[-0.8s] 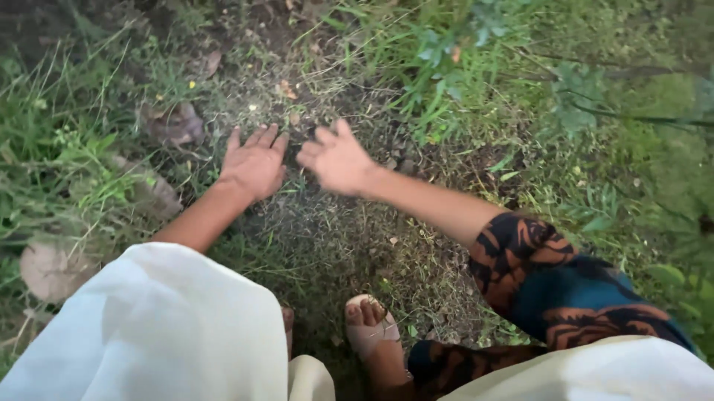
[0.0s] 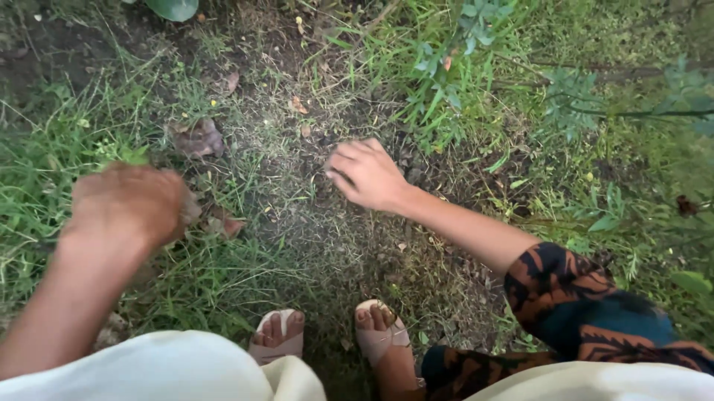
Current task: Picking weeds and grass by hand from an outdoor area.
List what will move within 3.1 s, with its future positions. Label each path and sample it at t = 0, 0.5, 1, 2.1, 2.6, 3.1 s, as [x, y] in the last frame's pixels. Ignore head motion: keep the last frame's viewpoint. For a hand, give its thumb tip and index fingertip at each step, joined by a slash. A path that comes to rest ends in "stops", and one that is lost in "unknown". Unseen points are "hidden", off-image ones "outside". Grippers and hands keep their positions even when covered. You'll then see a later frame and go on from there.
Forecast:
clump of long green grass: [411, 65] [411, 65] [411, 65] [402, 69] [427, 47] [445, 31]
left hand: [173, 205]/[167, 202] [383, 58]/[415, 8] [385, 79]/[384, 40] [377, 97]/[369, 96] [422, 47]/outside [446, 31]/[468, 2]
right hand: [331, 176]/[334, 170] [341, 180]/[342, 173] [350, 178]/[348, 172] [351, 191]/[350, 185] [353, 186]/[352, 180] [358, 185]/[352, 174]

